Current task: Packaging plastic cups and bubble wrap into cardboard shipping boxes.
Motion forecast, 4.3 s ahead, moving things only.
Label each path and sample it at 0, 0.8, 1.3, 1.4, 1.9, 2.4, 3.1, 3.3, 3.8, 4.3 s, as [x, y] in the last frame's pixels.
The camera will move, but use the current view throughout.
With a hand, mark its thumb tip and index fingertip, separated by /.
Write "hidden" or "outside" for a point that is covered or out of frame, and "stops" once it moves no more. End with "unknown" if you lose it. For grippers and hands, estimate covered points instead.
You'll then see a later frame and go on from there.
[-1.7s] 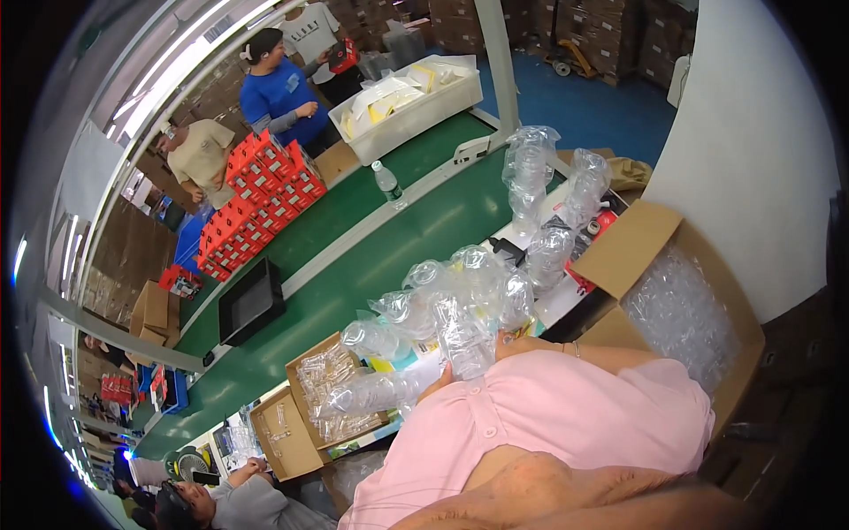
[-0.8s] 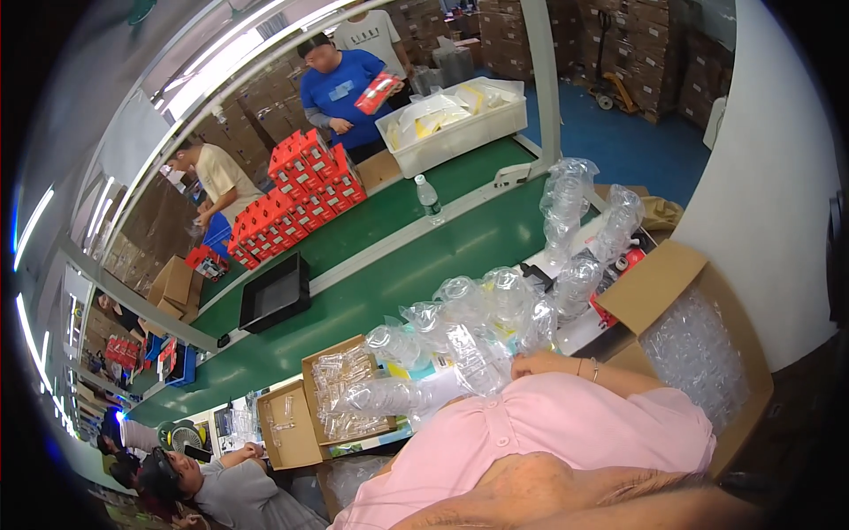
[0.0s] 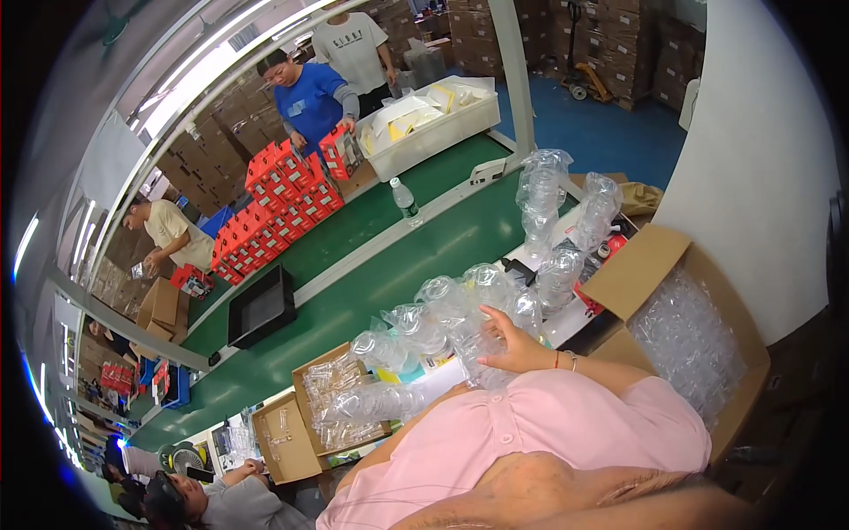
wrapped stack of clear plastic cups: [480, 352] [536, 295] [526, 292] [527, 292] [528, 298] [528, 299] [520, 298] [520, 302] [520, 293] [524, 305]
left hand: [471, 363]/[477, 338] [488, 377]/[496, 356] [491, 357]/[492, 328] [494, 353]/[494, 323] [509, 335]/[503, 305] [523, 316]/[525, 290] [520, 314]/[516, 289] [518, 316]/[513, 289] [515, 316]/[498, 284] [499, 352]/[482, 325]
right hand: [483, 366]/[483, 308] [530, 307]/[560, 265] [531, 314]/[547, 266] [534, 313]/[550, 267] [565, 311]/[576, 281] [535, 294]/[543, 277] [523, 301]/[528, 279] [520, 304]/[525, 282] [523, 313]/[535, 276] [525, 320]/[524, 295]

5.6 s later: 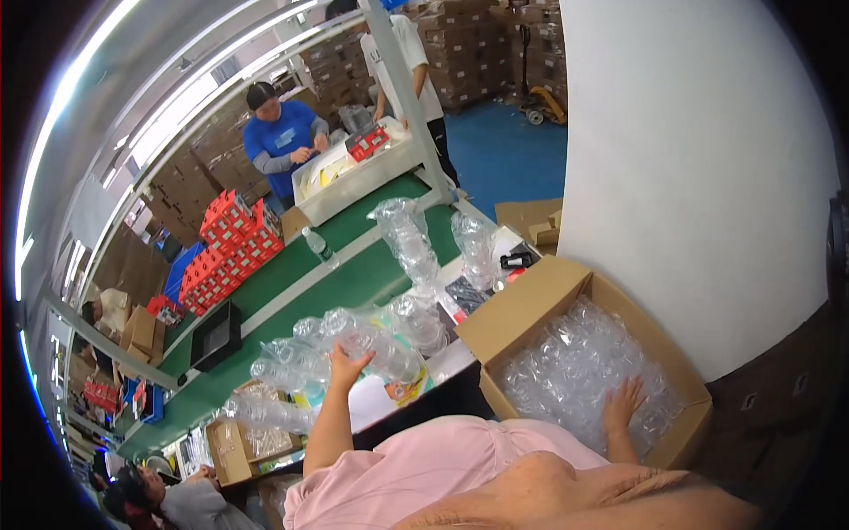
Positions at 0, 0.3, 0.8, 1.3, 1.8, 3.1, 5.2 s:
wrapped stack of clear plastic cups: [371, 344] [376, 342] [375, 343] [409, 354] [442, 374] [397, 252] [351, 220]
left hand: [373, 352]/[352, 336] [375, 351]/[353, 336] [383, 355]/[360, 336] [392, 385]/[392, 381] [413, 388]/[416, 369] [432, 336]/[420, 310] [410, 309]/[403, 293]
right hand: [604, 396]/[628, 378] [584, 424]/[601, 400] [599, 416]/[617, 396] [362, 351]/[348, 317] [427, 381]/[430, 347] [335, 215]/[337, 181] [429, 347]/[451, 320]

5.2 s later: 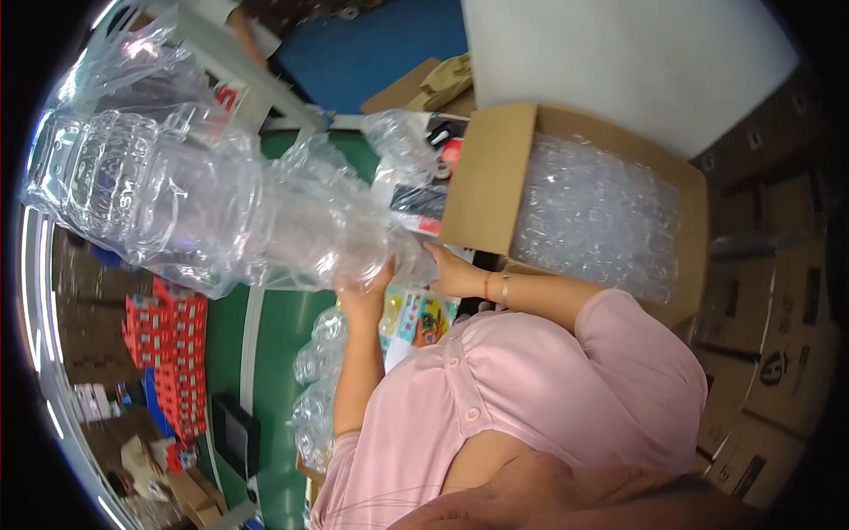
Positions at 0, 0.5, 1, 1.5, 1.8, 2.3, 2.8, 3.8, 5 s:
wrapped stack of clear plastic cups: [252, 219] [583, 87] [623, 159] [610, 161] [600, 162] [572, 176] hidden hidden hidden
long wrapped stack of clear cups: [353, 473] [353, 473] [353, 473] [353, 473] [353, 473] [353, 473] [353, 473] [353, 473] [363, 446]
wrapped stack of clear plastic cups: [411, 258] [411, 258] [411, 258] [411, 258] [411, 258] [411, 272] [336, 265] [326, 320] [326, 320]
left hand: [396, 259]/[372, 248] [493, 211]/[469, 178] [547, 203]/[541, 170] [555, 157]/[564, 126] [580, 203]/[590, 170] [460, 337]/[450, 327] [422, 352]/[419, 345] [420, 385]/[416, 379] [403, 462]/[387, 464]

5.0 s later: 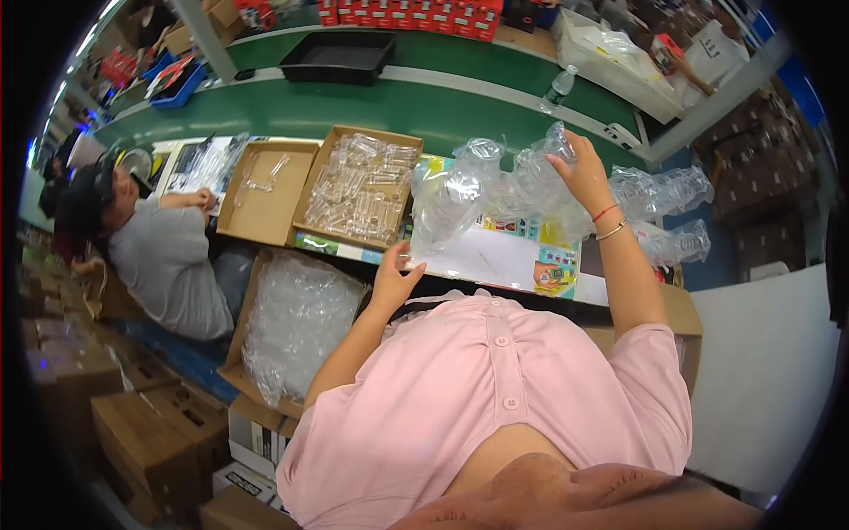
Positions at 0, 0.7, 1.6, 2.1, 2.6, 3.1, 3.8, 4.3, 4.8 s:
long wrapped stack of clear cups: [442, 215] [452, 238] [455, 196] [530, 248] [494, 270] [483, 257] [493, 253] [494, 249] [492, 242]
short wrapped stack of clear cups: [541, 172] [524, 194] [518, 196] [514, 197] [514, 197] [514, 197] [514, 197] [508, 195] [516, 106]
left hand: [422, 264]/[408, 244] [524, 230]/[499, 195] [488, 287]/[488, 273] [431, 247]/[414, 242] [422, 238]/[414, 228] [415, 246]/[396, 217] [413, 249]/[395, 224] [416, 246]/[401, 217] [418, 236]/[406, 208]
right hand: [549, 159]/[562, 133] [530, 187]/[543, 162] [479, 195]/[466, 130] [613, 252]/[630, 212] [593, 292]/[592, 289] [571, 274]/[579, 272] [584, 271]/[596, 271] [507, 206]/[519, 179] [531, 117]/[545, 77]

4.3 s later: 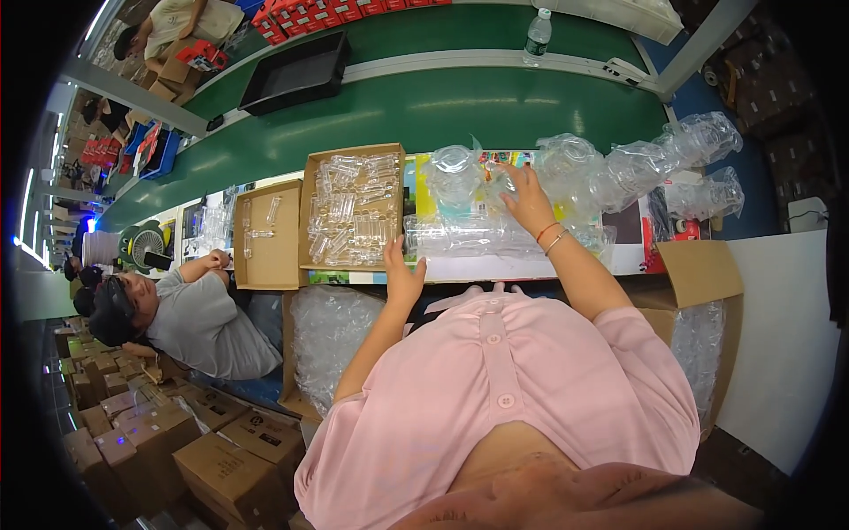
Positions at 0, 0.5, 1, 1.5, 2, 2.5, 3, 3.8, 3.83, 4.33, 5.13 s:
short wrapped stack of clear cups: [501, 187] [462, 126] [454, 164] stops
wrapped stack of clear plastic cups: [630, 172] [630, 172] [630, 172] [630, 172] [643, 167] [633, 173] [653, 127] [456, 128] stops
left hand: [421, 260]/[398, 236] [420, 250]/[400, 226] [420, 250]/[402, 225] [429, 235]/[407, 206] [473, 241]/[468, 211] [608, 213]/[588, 170] [594, 218]/[584, 180] [456, 229]/[445, 198] [454, 226]/[441, 195] [447, 222]/[427, 192] [540, 280]/[559, 264]
right hand: [505, 197]/[510, 166] [480, 129]/[480, 73] [462, 164]/[463, 106] [637, 168]/[667, 137] [662, 149]/[686, 129] [656, 163]/[677, 140] [701, 157]/[755, 91] [454, 145]/[463, 59] [455, 145]/[468, 55] [451, 400]/[389, 431] [673, 415]/[678, 414]

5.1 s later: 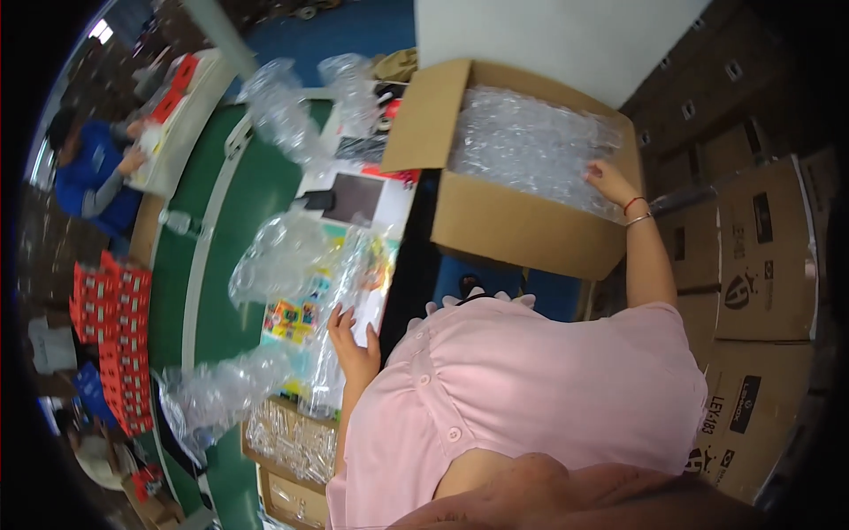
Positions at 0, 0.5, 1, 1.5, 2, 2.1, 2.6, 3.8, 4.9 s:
long stack of clear plastic cups: [531, 166] [516, 199] [549, 178] [543, 140] [457, 234] [466, 229] [442, 183] [386, 179] [385, 142]
clear plastic sleeve bag: [531, 166] [516, 199] [549, 178] [543, 140] [457, 234] [466, 229] [442, 183] [385, 177] [372, 79]
left hand: [367, 327]/[351, 309] [452, 243]/[446, 220] [486, 195]/[479, 167] [565, 155]/[573, 111] [522, 231]/[501, 186] [523, 234]/[506, 181] [422, 311]/[379, 303] [396, 219]/[339, 160] [418, 182]/[317, 125]
right hand: [583, 174]/[586, 164] [600, 220]/[595, 203] [624, 198]/[617, 170] [614, 127]/[596, 98] [454, 161]/[446, 170] [461, 165]/[454, 166] [493, 79]/[478, 71] [384, 169]/[345, 98] [390, 21]/[375, 24]

